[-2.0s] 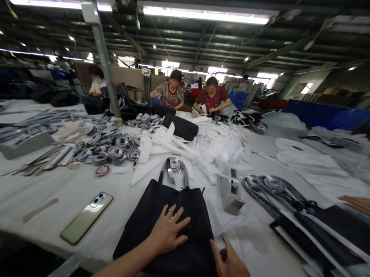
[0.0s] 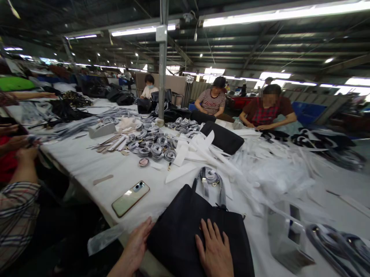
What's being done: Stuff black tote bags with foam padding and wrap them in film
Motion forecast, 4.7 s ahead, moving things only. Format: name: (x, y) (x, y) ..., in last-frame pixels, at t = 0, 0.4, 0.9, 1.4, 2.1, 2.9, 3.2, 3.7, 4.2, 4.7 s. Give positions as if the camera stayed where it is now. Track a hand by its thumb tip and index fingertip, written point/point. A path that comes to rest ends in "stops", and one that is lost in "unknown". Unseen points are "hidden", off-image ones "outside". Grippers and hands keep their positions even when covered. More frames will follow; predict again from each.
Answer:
black tote bag: (199, 237) (199, 237) (199, 237) (199, 237) (192, 230) (196, 244) (197, 244) (196, 242) stops
clear plastic film strip: (121, 230) (138, 200) (135, 203) stops
left hand: (151, 217)/(154, 220) (146, 191)/(147, 191) (201, 255)/(202, 225) (208, 269)/(209, 234) (207, 267)/(209, 235) (207, 264)/(210, 234) (204, 251)/(207, 238) (199, 241)/(204, 239) (199, 241)/(203, 239) (198, 241)/(204, 236)
right hand: (197, 237)/(202, 220) (197, 237)/(201, 221) (199, 239)/(201, 221) (210, 193)/(212, 192) (212, 200)/(212, 197) (216, 244)/(215, 238) (212, 233)/(209, 230) (210, 228)/(208, 230) (210, 230)/(209, 230) (207, 225)/(205, 229)

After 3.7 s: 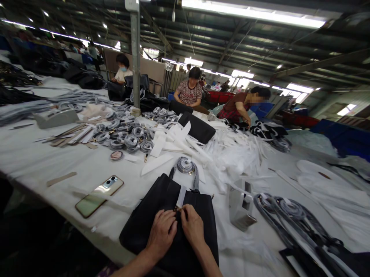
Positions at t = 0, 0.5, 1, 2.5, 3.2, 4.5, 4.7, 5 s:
black tote bag: (171, 223) (171, 223) (170, 222) (171, 223) (171, 222) (184, 205) stops
left hand: (174, 222)/(178, 220) (173, 222)/(178, 220) (173, 222)/(178, 217) (170, 220)/(176, 215) (170, 220)/(176, 215) (192, 174)/(191, 176) (193, 169)/(190, 171) (195, 166)/(193, 166)
right hand: (184, 209)/(182, 211) (184, 211)/(183, 211) (182, 207)/(180, 211) (184, 208)/(181, 212) (184, 214)/(180, 211) (200, 171)/(193, 172) (185, 190)/(194, 181) (182, 194)/(190, 185)

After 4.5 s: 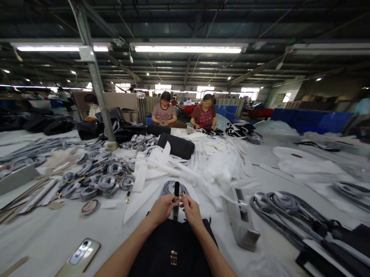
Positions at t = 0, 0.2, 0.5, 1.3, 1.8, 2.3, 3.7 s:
black tote bag: (172, 250) (174, 250) (174, 251) (175, 265) outside outside outside
left hand: (176, 203)/(176, 205) (176, 196)/(174, 199) (178, 191)/(176, 192) (180, 216)/(181, 214) outside/(167, 253) outside/(165, 253) outside/(167, 275)
right hand: (183, 197)/(178, 198) (175, 225)/(183, 209) (173, 231)/(180, 214) (178, 224)/(179, 206) (173, 259)/(168, 259) outside/(163, 275) (164, 257)/(164, 238)

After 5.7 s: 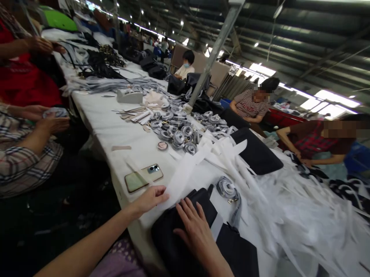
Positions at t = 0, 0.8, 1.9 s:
black tote bag: (202, 242) (198, 239) (199, 234)
white foam padding piece: (180, 178) (181, 194) (182, 209)
left hand: (169, 197)/(168, 200) (170, 212)/(163, 217) (169, 218)/(168, 226)
right hand: (179, 227)/(177, 206) (174, 223)/(175, 226) (175, 221)/(186, 209)

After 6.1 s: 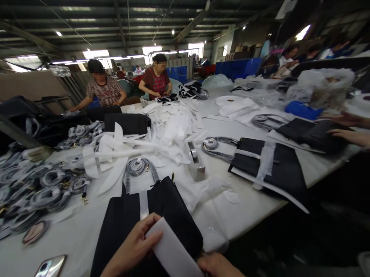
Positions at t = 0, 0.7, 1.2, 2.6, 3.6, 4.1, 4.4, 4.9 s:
black tote bag: (145, 231) (151, 227) (149, 231) (153, 224) (150, 214) (155, 213) (154, 215) (153, 216)
white foam padding piece: (173, 250) (195, 192) (184, 194) (184, 199) (181, 193) (180, 194) stops
left hand: (162, 228)/(163, 228) (172, 215)/(175, 213) (171, 216)/(173, 218) (175, 217)/(186, 204) (160, 194)/(168, 191) (163, 197)/(172, 190) (161, 198)/(171, 191) (159, 197)/(168, 190)

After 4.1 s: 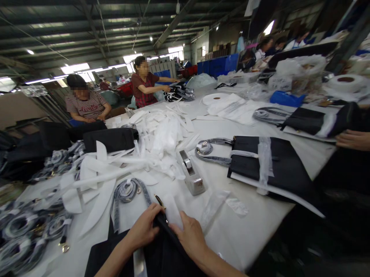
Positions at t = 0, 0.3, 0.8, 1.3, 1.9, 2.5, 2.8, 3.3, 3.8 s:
black tote bag: (147, 254) (148, 255) (147, 258) (145, 255) (140, 255) (142, 256) (143, 252) (140, 254) outside
white foam padding piece: (176, 218) (175, 218) (173, 219) (174, 218) (176, 219) (175, 218) (173, 217) (177, 224) (183, 240)
left hand: (157, 227)/(166, 217) (155, 227)/(166, 217) (153, 227)/(162, 215) (159, 224)/(162, 213) (162, 211)/(161, 213) (161, 212)/(160, 205) (162, 209)/(162, 208) (170, 214)/(173, 209) (172, 215)/(174, 211)
right hand: (174, 223)/(177, 221) (175, 223)/(177, 221) (172, 220)/(175, 225) (172, 218)/(175, 223) (176, 222)/(176, 222) (173, 223)/(175, 222) (174, 221)/(175, 223) (173, 225)/(172, 223) (191, 253)/(192, 253)

